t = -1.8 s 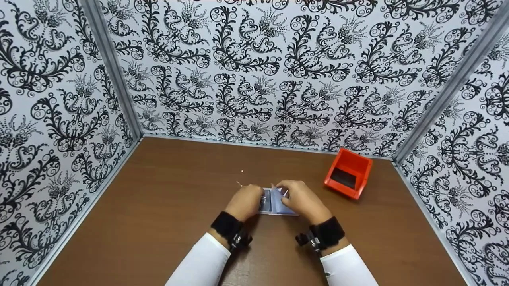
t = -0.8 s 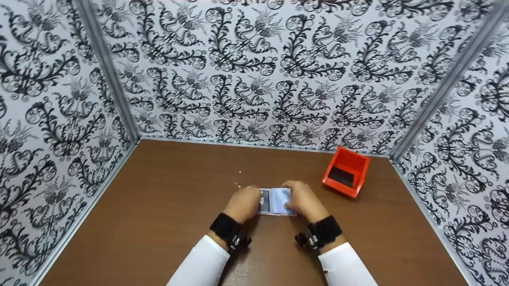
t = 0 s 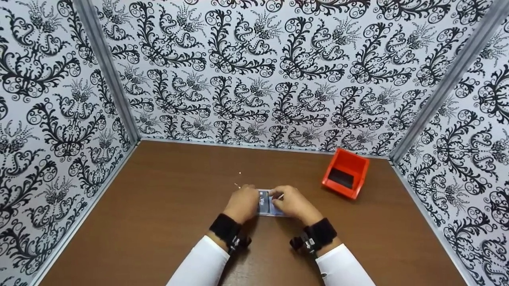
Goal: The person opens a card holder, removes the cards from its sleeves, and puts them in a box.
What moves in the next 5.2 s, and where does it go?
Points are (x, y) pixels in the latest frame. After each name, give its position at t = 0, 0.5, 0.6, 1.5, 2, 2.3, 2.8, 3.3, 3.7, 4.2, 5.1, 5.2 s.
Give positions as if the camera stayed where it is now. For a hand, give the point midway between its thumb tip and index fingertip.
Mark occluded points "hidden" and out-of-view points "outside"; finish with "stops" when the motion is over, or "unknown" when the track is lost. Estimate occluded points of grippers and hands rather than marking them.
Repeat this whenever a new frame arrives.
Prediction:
dark VIP card: (264, 203) (269, 200) (269, 200) (268, 199) (269, 199) (269, 198) (280, 193) (309, 170) (336, 167) (338, 176) stops
right hand: (273, 201) (276, 200) (276, 199) (273, 200) (274, 200) (271, 200) (285, 193) (315, 173) (343, 171) (349, 181) (343, 183) (342, 183)

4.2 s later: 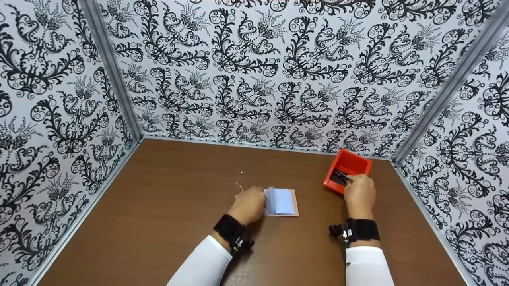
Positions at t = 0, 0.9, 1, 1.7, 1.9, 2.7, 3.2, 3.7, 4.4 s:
right hand: (351, 182) (345, 184) (344, 184) (324, 178) (313, 179) (281, 198) (280, 201) (281, 196) (275, 209)

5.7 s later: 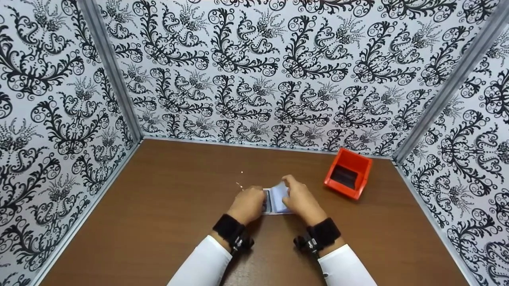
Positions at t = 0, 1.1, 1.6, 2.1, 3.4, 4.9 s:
dark VIP card: (266, 202) (266, 202) (266, 202) (271, 200) (270, 199) (294, 181)
right hand: (285, 192) (279, 199) (278, 198) (282, 193) (278, 198) (300, 182)

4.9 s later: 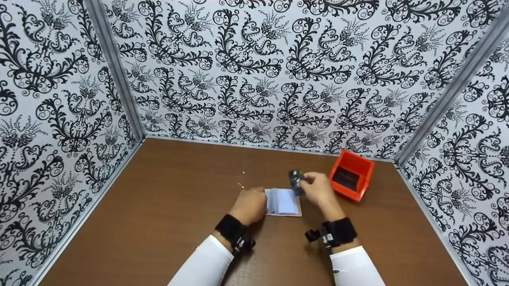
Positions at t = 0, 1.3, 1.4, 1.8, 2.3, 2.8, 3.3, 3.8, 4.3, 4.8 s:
dark VIP card: (296, 182) (342, 179) (342, 180) (342, 178) (343, 176) (347, 178) stops
right hand: (302, 183) (350, 183) (348, 184) (345, 187) (344, 187) (343, 187) (324, 181) (294, 191) (286, 200) (286, 201)

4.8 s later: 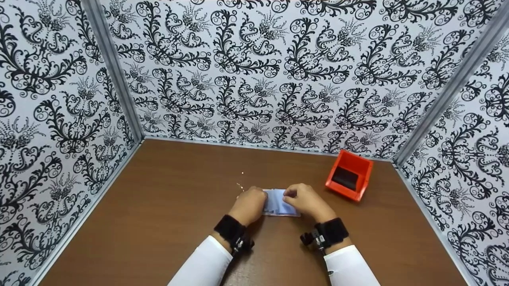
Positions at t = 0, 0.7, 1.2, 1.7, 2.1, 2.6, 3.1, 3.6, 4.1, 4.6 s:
right hand: (285, 201) (274, 208) (275, 204) (282, 193) (290, 196) (287, 203) (279, 202) stops

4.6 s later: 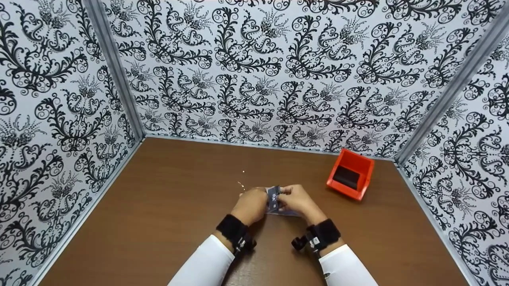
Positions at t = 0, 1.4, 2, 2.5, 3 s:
dark VIP card: (274, 199) (324, 169) (344, 176) stops
right hand: (278, 199) (331, 172) (356, 179) (348, 184) (343, 186)

